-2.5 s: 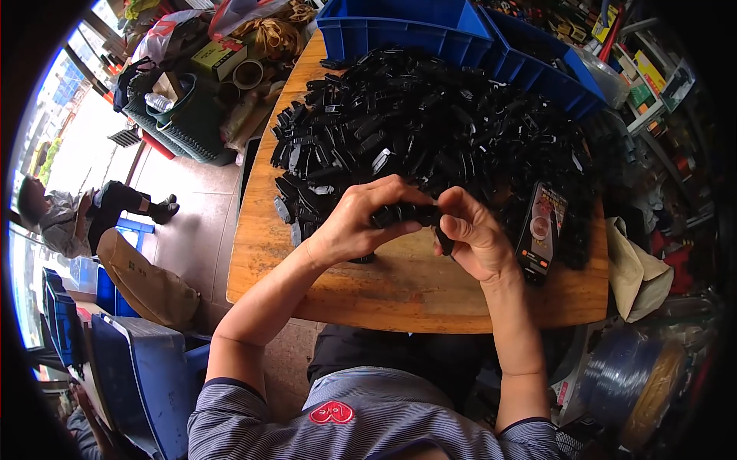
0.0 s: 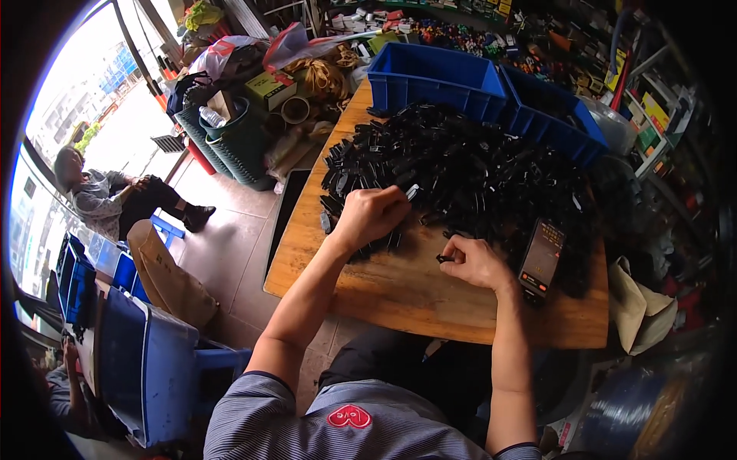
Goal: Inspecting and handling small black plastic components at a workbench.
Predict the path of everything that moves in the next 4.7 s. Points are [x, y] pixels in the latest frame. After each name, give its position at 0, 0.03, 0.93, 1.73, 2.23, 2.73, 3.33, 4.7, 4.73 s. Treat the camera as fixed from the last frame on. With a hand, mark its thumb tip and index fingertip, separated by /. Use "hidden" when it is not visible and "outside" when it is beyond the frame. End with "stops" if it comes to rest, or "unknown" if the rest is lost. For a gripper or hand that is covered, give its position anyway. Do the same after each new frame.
stack of black plastic clips: hidden hidden hidden [436, 235] [432, 241] [406, 188] [404, 191] [426, 219] [426, 219]
left hand: [406, 208]/[396, 205] [409, 217]/[392, 213] [420, 228]/[425, 207] [432, 244]/[437, 227] [431, 246]/[436, 233] [396, 192]/[413, 198] [419, 196]/[418, 192] [441, 230]/[445, 217] [441, 230]/[445, 217]
right hand: [445, 268]/[451, 256] [446, 268]/[452, 257] [480, 224]/[464, 223] [456, 235]/[442, 228] [448, 236]/[443, 237] [483, 214]/[483, 214] [438, 225]/[435, 222] [470, 208]/[463, 210] [468, 209]/[461, 211]

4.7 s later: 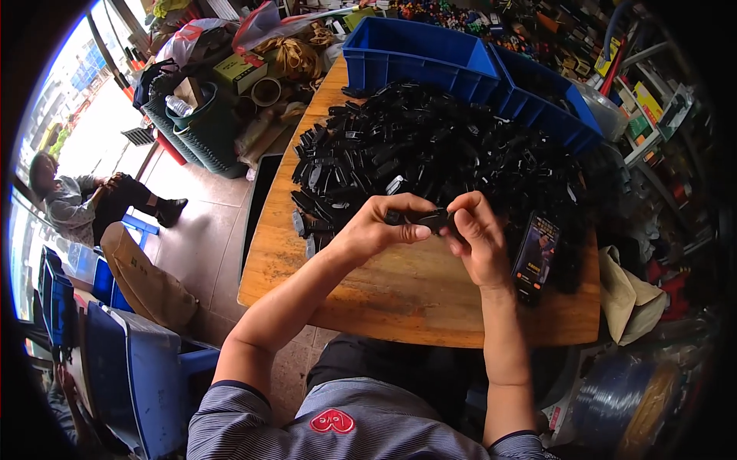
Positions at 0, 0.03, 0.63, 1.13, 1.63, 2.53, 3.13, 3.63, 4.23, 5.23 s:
stack of black plastic clips: [412, 219] [412, 219] [424, 225] [320, 144] [393, 210] [358, 171] [404, 209] [425, 213] [437, 213] [394, 195]
left hand: [430, 232]/[434, 215] [430, 232]/[434, 216] [435, 233]/[430, 227] [341, 148]/[345, 134] [400, 216]/[415, 195] [380, 184]/[376, 160] [423, 230]/[421, 209] [425, 228]/[426, 207] [445, 223]/[442, 221] [398, 166]/[415, 174]
right hand: [465, 209]/[455, 209] [462, 210]/[453, 210] [448, 214]/[431, 210] [384, 216]/[382, 206] [425, 226]/[431, 217] [410, 242]/[411, 229] [453, 217]/[439, 204] [460, 213]/[449, 208] [466, 213]/[451, 198] [410, 258]/[406, 243]

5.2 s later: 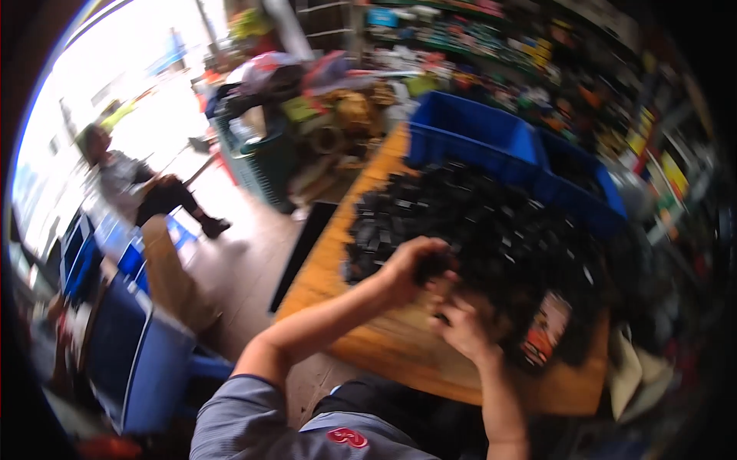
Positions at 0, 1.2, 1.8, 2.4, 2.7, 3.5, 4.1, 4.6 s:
black plastic clip: hidden hidden hidden [438, 319] [446, 289] [451, 293] [464, 293] [423, 297]
black plastic clip: hidden [461, 286] [458, 289] [468, 307] [475, 298] [465, 300] [469, 292] hidden
left hand: [439, 241]/[451, 249] [431, 285]/[432, 281] [437, 258]/[442, 248] [431, 313]/[444, 305] [437, 294]/[447, 280] [458, 308]/[459, 290] [467, 305]/[473, 294] [412, 294]/[434, 287]
right hand: [434, 322]/[434, 308] [496, 284]/[492, 277] [467, 297]/[466, 287] [472, 308]/[473, 300] [475, 298]/[476, 292] [473, 298]/[469, 291] [468, 297]/[470, 283] [460, 323]/[469, 315]

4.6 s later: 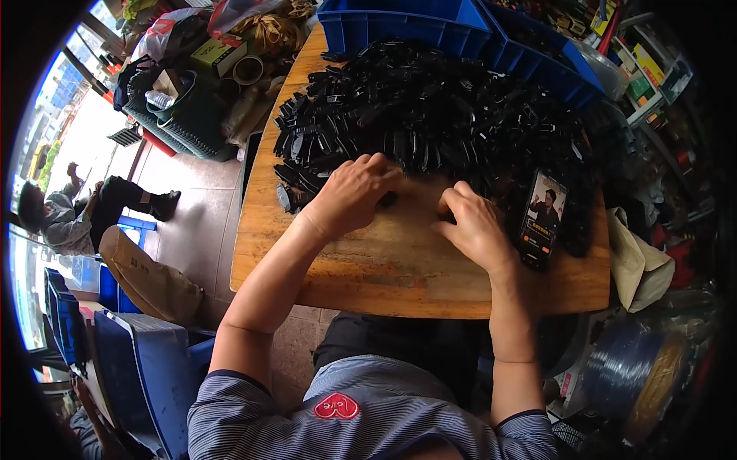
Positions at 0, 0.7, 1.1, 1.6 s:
black plastic clip: [387, 198] [409, 184] [405, 190] [370, 141]
curved black plastic clip: [447, 215] [452, 197] [443, 212] hidden
left hand: [373, 199]/[397, 183] [430, 204]/[430, 182] [424, 204]/[426, 183] [398, 157]/[398, 133]
right hand: [440, 220]/[448, 207] [458, 176]/[446, 167] [452, 188]/[433, 174] [450, 211]/[467, 198]

